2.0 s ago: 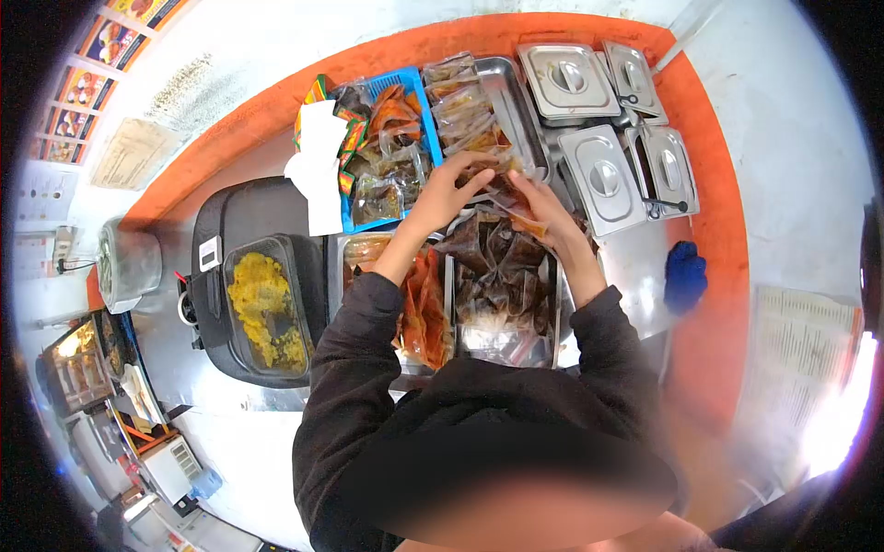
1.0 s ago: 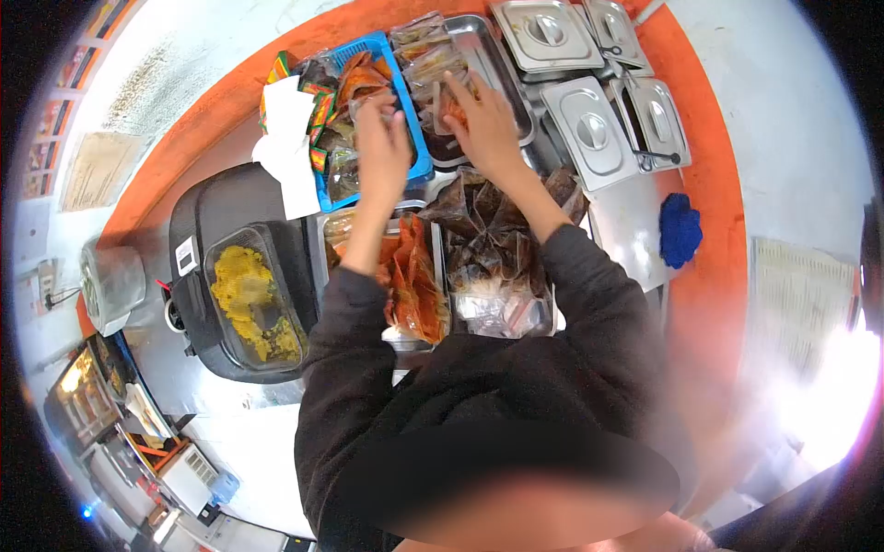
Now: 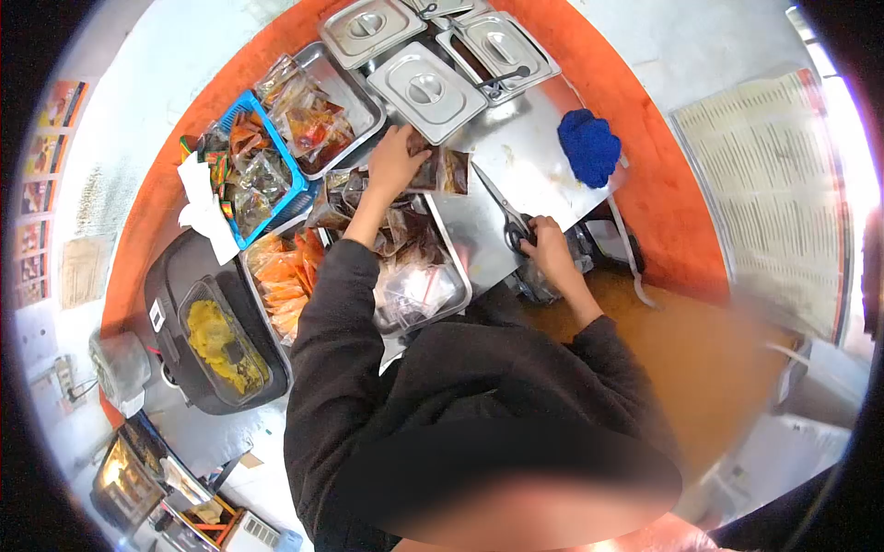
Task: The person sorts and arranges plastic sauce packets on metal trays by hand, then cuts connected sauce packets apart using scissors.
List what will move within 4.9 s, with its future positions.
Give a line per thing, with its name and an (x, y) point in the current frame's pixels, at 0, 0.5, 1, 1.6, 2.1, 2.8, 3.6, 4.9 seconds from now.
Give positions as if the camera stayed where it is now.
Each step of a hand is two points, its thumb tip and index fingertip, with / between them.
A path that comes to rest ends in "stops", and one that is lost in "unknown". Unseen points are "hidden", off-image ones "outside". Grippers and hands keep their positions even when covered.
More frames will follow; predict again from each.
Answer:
black-handled scissors: (511, 218) (571, 190) (627, 145) (637, 105) (583, 244) (580, 217) (540, 254) (529, 258)
strip of brown sauce packets: (439, 168) (478, 200) (556, 217) (546, 195) (521, 198) (518, 186) (519, 190) (517, 197)
left hand: (426, 155)/(411, 134) (502, 219)/(502, 212) (521, 230)/(505, 215) (500, 245)/(501, 250) (500, 245)/(491, 237) (494, 235)/(484, 230) (504, 245)/(494, 242) (509, 255)/(498, 246)
right hand: (525, 242)/(534, 225) (559, 230)/(555, 210) (585, 196)/(597, 174) (602, 127)/(620, 119) (589, 256)/(597, 267) (584, 233)/(589, 238) (549, 263)/(556, 280) (539, 272)/(548, 282)

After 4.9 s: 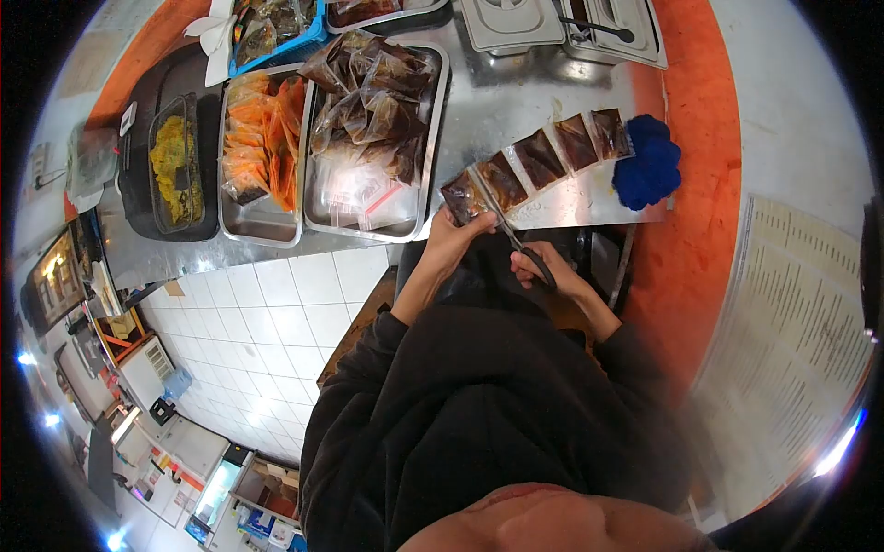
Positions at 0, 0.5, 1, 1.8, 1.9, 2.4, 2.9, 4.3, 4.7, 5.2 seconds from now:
black-handled scissors: (510, 232) (502, 227) (498, 225) (499, 229) (529, 232) (581, 242) (560, 239) (529, 227) (522, 225) (515, 222)
strip of brown sauce packets: (537, 159) (538, 160) (537, 163) (554, 156) (554, 156) (554, 157) (556, 156) (549, 169) stops
brown sauce packet: hidden hidden (464, 207) (469, 229) (462, 191) (473, 121) stops
left hand: (490, 215)/(486, 199) (491, 224)/(487, 213) (488, 229)/(484, 220) (495, 262)/(489, 245) (486, 212)/(471, 193) (499, 196)/(476, 192) (505, 184)/(496, 176) (513, 216)/(495, 186) (514, 225)/(490, 189) (510, 234)/(488, 202)
right hand: (512, 254)/(516, 270) (502, 248)/(505, 263) (494, 245)/(499, 254) (487, 245)/(496, 250) (511, 243)/(518, 244) (582, 263)/(586, 272) (568, 261)/(565, 282) (526, 244)/(533, 261) (517, 245)/(523, 257) (510, 242)/(521, 254)

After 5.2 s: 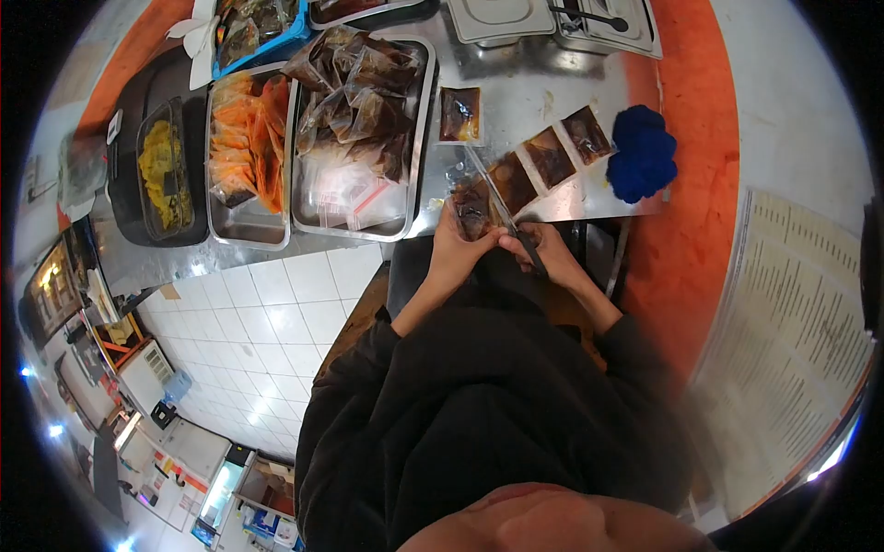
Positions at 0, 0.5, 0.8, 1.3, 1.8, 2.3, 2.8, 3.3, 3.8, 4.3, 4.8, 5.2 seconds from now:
black-handled scissors: (506, 218) (522, 218) (573, 222) (589, 243) (570, 232) (556, 228) (544, 231) (532, 227) (524, 225) (514, 222) (508, 215) (508, 215)
strip of brown sauce packets: (533, 167) (549, 159) (549, 159) (553, 158) (554, 157) (546, 159) (539, 166) (533, 173) (529, 179) (520, 185) stops
brown sauce packet: (471, 210) (483, 213) (472, 113) stops
left hand: (500, 230)/(477, 198) (508, 242)/(484, 199) (488, 156)/(446, 112) (519, 187)/(502, 171) (541, 197)/(533, 183) (530, 197)/(522, 184) (522, 205)/(518, 200) (516, 217)/(513, 212) (512, 228)/(505, 218) (505, 240)/(499, 219) (498, 244)/(497, 238) (491, 223)/(489, 218)
right hand: (500, 238)/(513, 250) (507, 231)/(510, 237) (559, 236)/(560, 235) (594, 263)/(601, 278) (562, 245)/(564, 251) (555, 244)/(556, 260) (539, 250)/(538, 256) (526, 243)/(525, 248) (516, 243)/(519, 250) (507, 242)/(515, 254) (520, 229)/(513, 257) (509, 234)/(501, 256)

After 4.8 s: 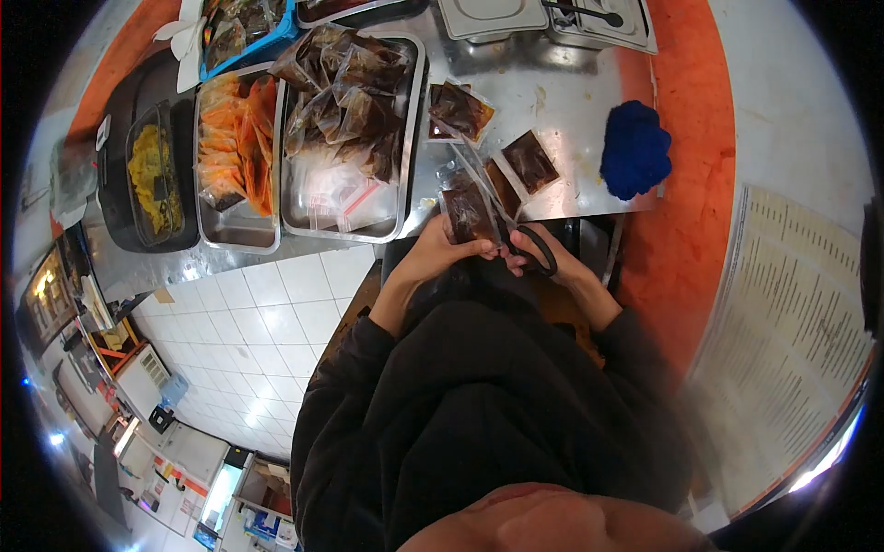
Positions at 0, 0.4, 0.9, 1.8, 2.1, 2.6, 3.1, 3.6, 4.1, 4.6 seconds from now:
black-handled scissors: (500, 214) (501, 214) (491, 211) (487, 208) (537, 208) (582, 236) (582, 237) (537, 227) (530, 231) (526, 230)
brown sauce packet: hidden hidden (460, 208) (459, 215) (443, 145) (455, 112) stops
left hand: (491, 245)/(490, 237) (483, 223)/(481, 217) (480, 217)/(475, 213) (476, 225)/(475, 232) (460, 155)/(459, 148) (498, 193)/(482, 181) (502, 185)/(495, 169) (491, 193)/(486, 183) (491, 197)/(482, 191) (495, 203)/(485, 199)
right hand: (513, 229)/(506, 257) (502, 234)/(494, 255) (488, 235)/(488, 250) (488, 234)/(487, 253) (534, 232)/(519, 241) (589, 261)/(597, 276) (584, 258)/(578, 274) (538, 246)/(540, 261) (531, 255)/(537, 265) (528, 256)/(535, 267)

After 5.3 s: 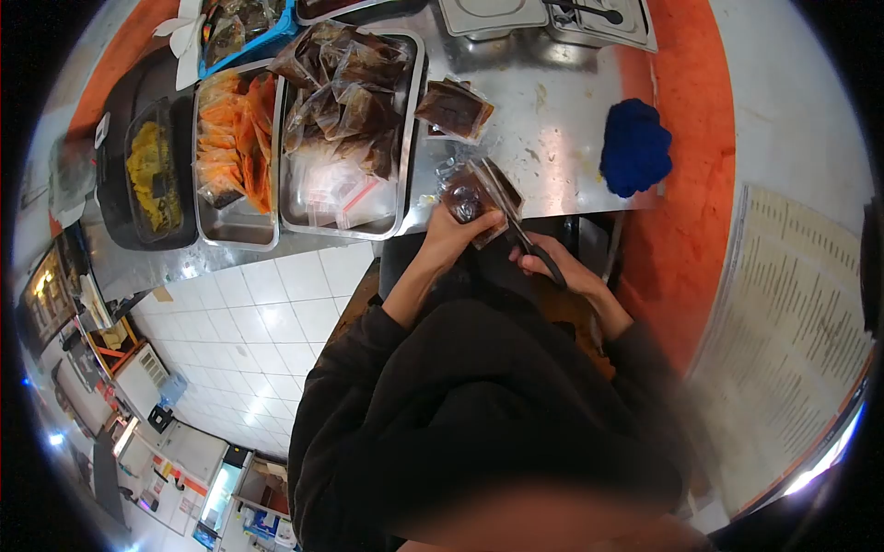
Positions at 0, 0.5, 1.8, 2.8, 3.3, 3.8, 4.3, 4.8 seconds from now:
black-handled scissors: (517, 228) (514, 226) (505, 217) (566, 162) (599, 156) (637, 161) (573, 249) (531, 216)
brown sauce packet: hidden (467, 203) (475, 223) (480, 116) stops
short strip of dark sauce packets: (341, 115) (341, 115) (341, 115) (307, 71) (492, 160) (539, 141) (518, 129) (513, 140)
left hand: (496, 215)/(489, 210) (488, 198)/(486, 195) (499, 227)/(494, 219) (272, 58)/(278, 54) (492, 177)/(479, 123) (520, 160)/(523, 145) (497, 154)/(490, 146) (490, 174)/(485, 163)
right hand: (518, 260)/(516, 262) (508, 259)/(519, 260) (507, 230)/(498, 253) (543, 172)/(544, 173) (519, 167)/(541, 163) (591, 152)/(601, 162) (573, 266)/(576, 280) (532, 237)/(541, 254)

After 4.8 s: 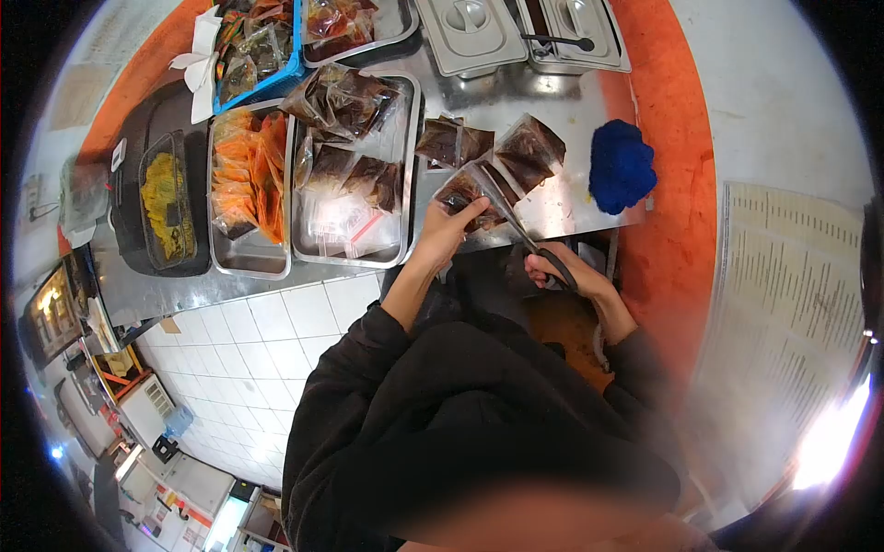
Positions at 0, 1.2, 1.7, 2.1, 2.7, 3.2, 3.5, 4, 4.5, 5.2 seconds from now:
black-handled scissors: (525, 237) (508, 237) (503, 236) (499, 234) (492, 233) (560, 232) (585, 244) (568, 239) (546, 242) (523, 237)
left hand: (486, 201)/(481, 191) (486, 218)/(485, 207) (475, 207)/(475, 204) (477, 215)/(480, 208) (479, 238)/(482, 233) (460, 181)/(425, 152) (469, 223)/(441, 205) (484, 195)/(484, 188) (492, 196)/(487, 187) (489, 204)/(482, 194)
right hand: (527, 256)/(537, 272) (509, 258)/(510, 267) (501, 261)/(506, 267) (501, 259)/(504, 268) (491, 259)/(499, 265) (557, 253)/(558, 262) (588, 264)/(599, 277) (566, 256)/(570, 271) (555, 266)/(555, 283) (525, 260)/(529, 270)

